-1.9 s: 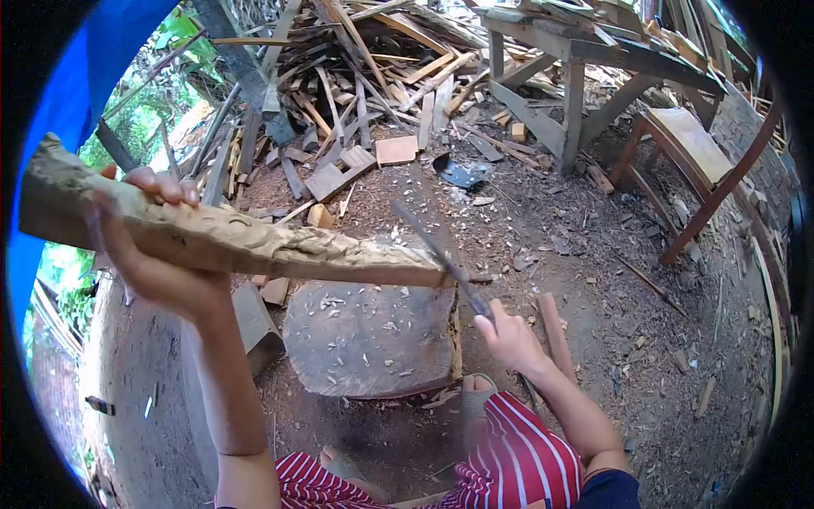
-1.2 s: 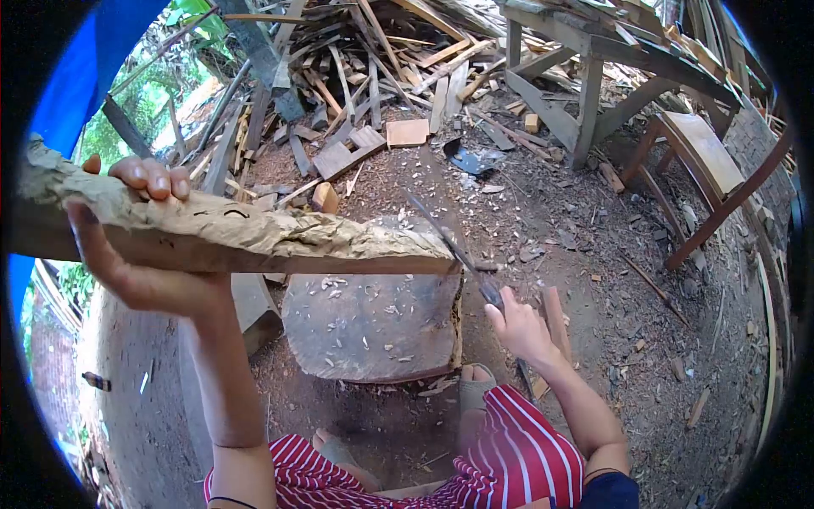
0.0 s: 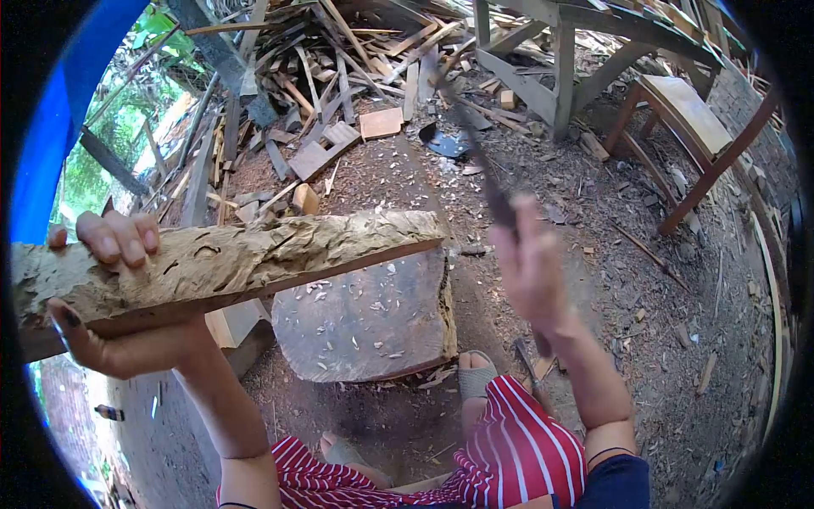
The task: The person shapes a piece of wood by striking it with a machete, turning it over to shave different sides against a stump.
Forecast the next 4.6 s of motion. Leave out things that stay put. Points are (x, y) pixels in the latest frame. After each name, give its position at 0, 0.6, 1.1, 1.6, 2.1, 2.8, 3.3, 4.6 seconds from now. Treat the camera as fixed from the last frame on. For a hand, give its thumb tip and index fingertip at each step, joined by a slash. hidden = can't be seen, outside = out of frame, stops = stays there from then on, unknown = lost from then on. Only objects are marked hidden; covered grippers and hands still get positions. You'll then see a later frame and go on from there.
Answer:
rough wooden plank: (235, 267) (262, 270) (240, 273) (217, 274) (221, 289) (214, 296) (209, 282) (180, 258)
machete with a curved blade: (490, 178) (519, 134) (473, 254) (455, 258) (439, 262) (439, 258) (446, 256) (443, 245)
left hand: (58, 330)/(64, 232) (74, 367)/(66, 250) (69, 361)/(62, 245) (67, 324)/(68, 234) (75, 342)/(70, 254) (84, 357)/(73, 273) (80, 333)/(69, 245) (133, 229)/(110, 208)
right hand: (496, 226)/(498, 207) (513, 204)/(513, 196) (491, 292)/(500, 294) (472, 296)/(483, 296) (455, 301)/(468, 281) (461, 295)/(471, 280) (464, 291)/(478, 278) (458, 288)/(462, 287)

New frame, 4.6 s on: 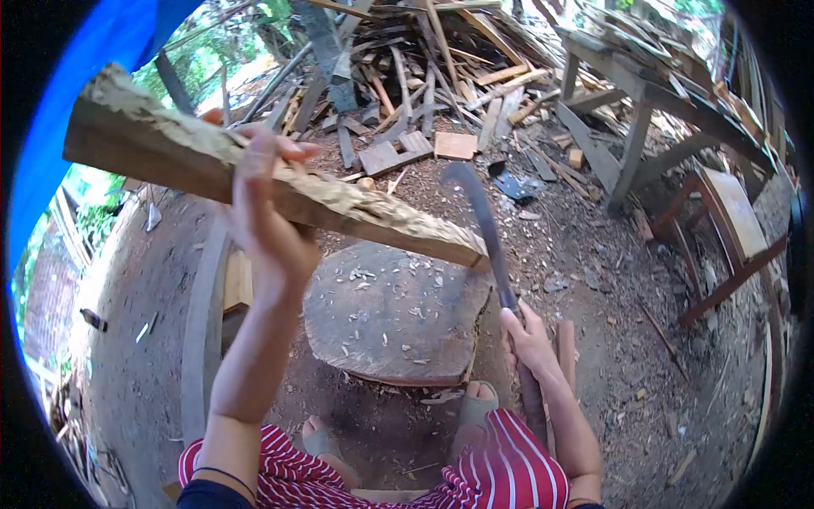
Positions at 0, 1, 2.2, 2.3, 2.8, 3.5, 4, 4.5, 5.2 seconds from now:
rough wooden plank: (293, 193) (294, 134) (304, 167) (312, 174) (283, 179) (303, 177) (292, 191) (280, 200) (283, 214)
machete with a curved blade: (500, 274) (608, 161) (558, 189) (585, 178) (535, 210) (542, 188) (497, 253) (493, 281) (487, 274)
left hand: (262, 143)/(226, 115) (336, 107)/(276, 59) (315, 147)/(265, 76) (307, 152)/(260, 79) (302, 166)/(244, 96) (301, 155)/(247, 94) (281, 159)/(234, 107) (261, 177)/(223, 129) (275, 206)/(219, 146)
right hand: (502, 315)/(504, 316) (566, 240)/(562, 228) (546, 252)/(545, 250) (552, 249)/(557, 241) (539, 269)/(538, 267) (540, 256)/(545, 245) (508, 296)/(518, 294) (503, 320)/(519, 314) (495, 310)/(510, 306)

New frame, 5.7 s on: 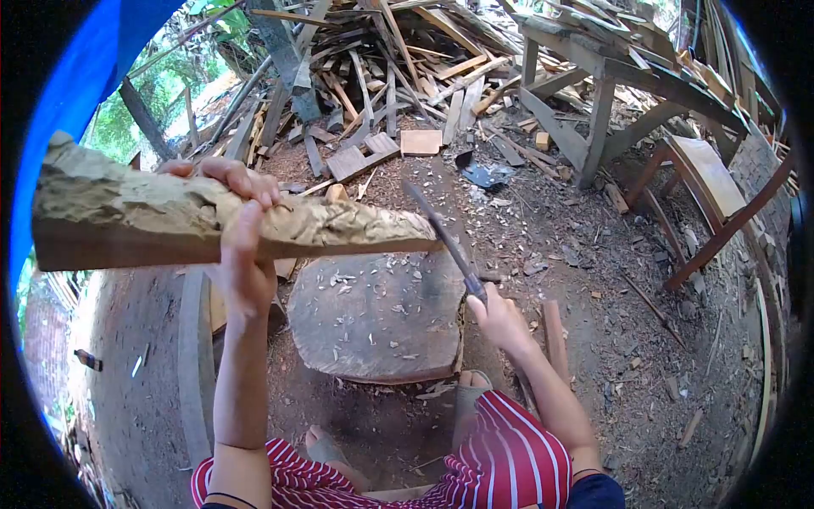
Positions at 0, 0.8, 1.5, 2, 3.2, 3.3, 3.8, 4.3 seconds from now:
rough wooden plank: (261, 223) (252, 232) (250, 254) (250, 235) (249, 249) (246, 251) (287, 287) (342, 307)
machete with a curved blade: (460, 265) (460, 263) (459, 259) (463, 262) (455, 214) (462, 261) (444, 269) (431, 276)
left hand: (251, 206)/(191, 158) (219, 224)/(179, 190) (209, 253)/(174, 223) (222, 221)/(181, 188) (225, 245)/(178, 212) (226, 245)/(177, 211) (211, 312)/(208, 292) (273, 358)/(285, 351)
right hand: (475, 298)/(490, 295) (470, 297)/(485, 291) (474, 294)/(490, 283) (475, 291)/(489, 283) (467, 266)/(480, 256) (477, 287)/(492, 281) (459, 300)/(474, 289) (453, 313)/(470, 299)

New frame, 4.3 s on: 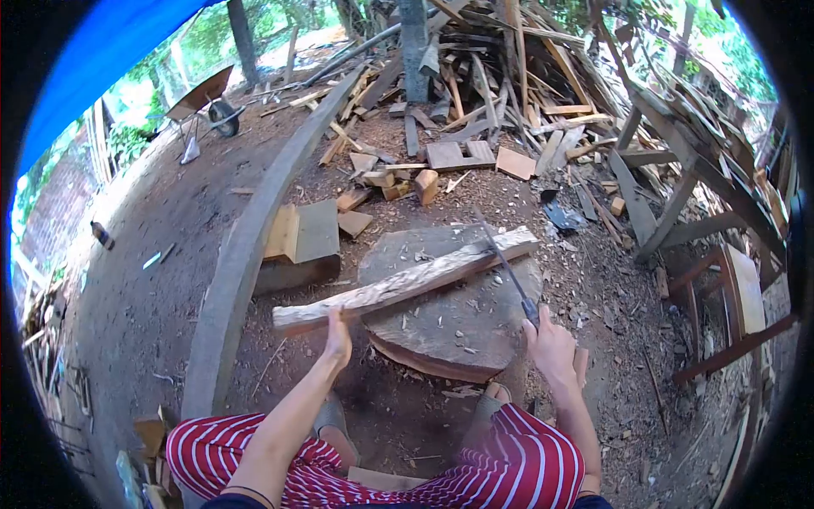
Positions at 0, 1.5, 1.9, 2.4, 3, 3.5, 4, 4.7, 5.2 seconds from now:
rough wooden plank: (407, 284) (418, 282) (418, 282) (418, 282) (418, 282) (418, 282) (418, 282) (418, 282) (404, 232)

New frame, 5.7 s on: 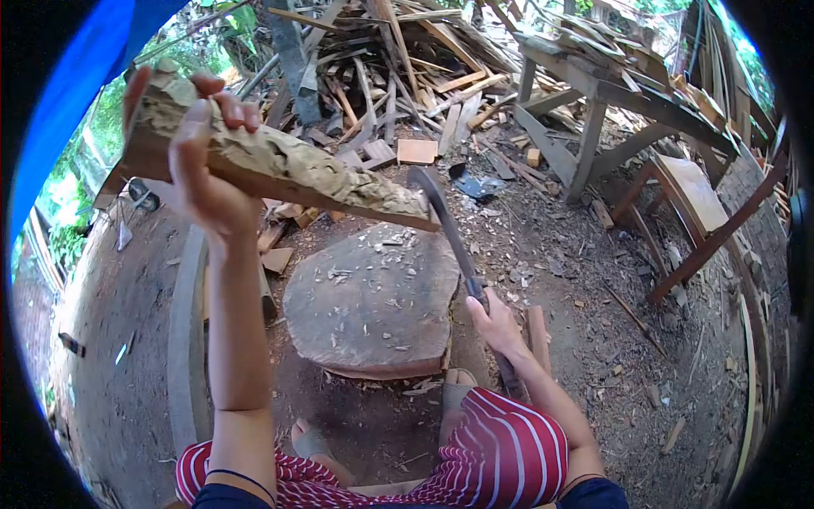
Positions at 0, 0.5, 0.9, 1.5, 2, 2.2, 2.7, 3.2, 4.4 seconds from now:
rough wooden plank: (293, 169) (307, 139) (304, 140) (300, 149) (261, 184) (196, 197) (227, 173) (222, 154) (256, 197)
machete with a curved blade: (464, 265) (483, 168) (448, 236) (445, 238) (474, 245) (461, 279) (413, 275) (410, 270) (549, 160)
left hand: (191, 117)/(159, 66) (265, 32)/(272, 20) (275, 50)/(271, 33) (260, 81)/(246, 63) (148, 128)/(154, 106) (79, 177)/(88, 150) (108, 170)/(85, 159) (91, 184)/(68, 172) (152, 136)/(163, 125)
right hand: (472, 300)/(478, 297) (482, 229)/(483, 227) (460, 273)/(470, 273) (459, 278)/(472, 276) (479, 285)/(488, 278) (471, 314)/(481, 299) (435, 305)/(441, 280) (434, 304)/(442, 281) (538, 216)/(556, 172)

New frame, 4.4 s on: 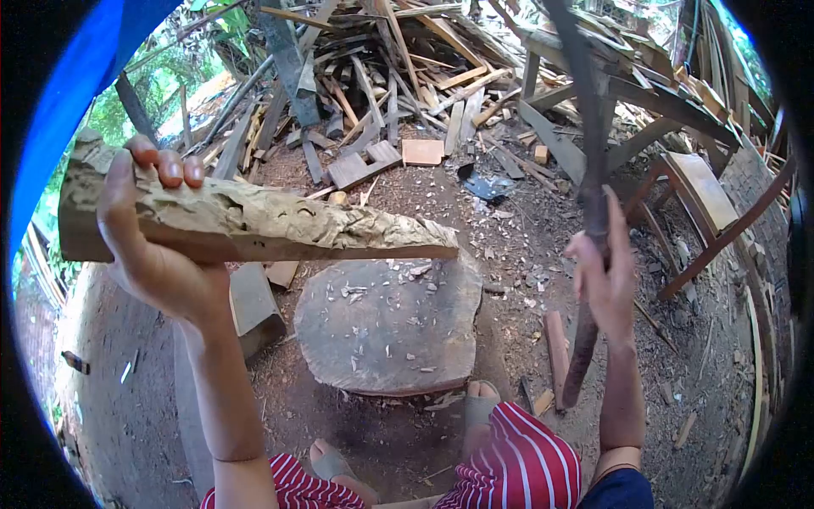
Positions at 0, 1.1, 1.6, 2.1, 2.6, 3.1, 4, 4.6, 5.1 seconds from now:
rough wooden plank: (261, 223) (294, 213) (281, 219) (294, 216) (329, 204) (317, 211) (315, 209) (324, 222) (330, 225)
machete with a curved blade: (594, 178) (489, 227) (467, 268) (477, 272) (507, 201) (554, 176) (481, 271) (495, 229) (534, 172)
left hand: (119, 175)/(136, 154) (141, 126)/(150, 127) (149, 119)/(153, 134) (164, 103)/(160, 113) (178, 68)/(176, 93) (172, 86)/(172, 102) (194, 86)/(171, 88) (154, 149)/(172, 101) (167, 157)/(183, 120)
right hand: (582, 240)/(600, 191) (511, 283)/(507, 288) (487, 306)/(492, 308) (492, 309)/(504, 299) (514, 273)/(519, 254) (543, 240)/(534, 245) (494, 298)/(503, 287) (510, 277)/(515, 269) (537, 248)/(536, 239)

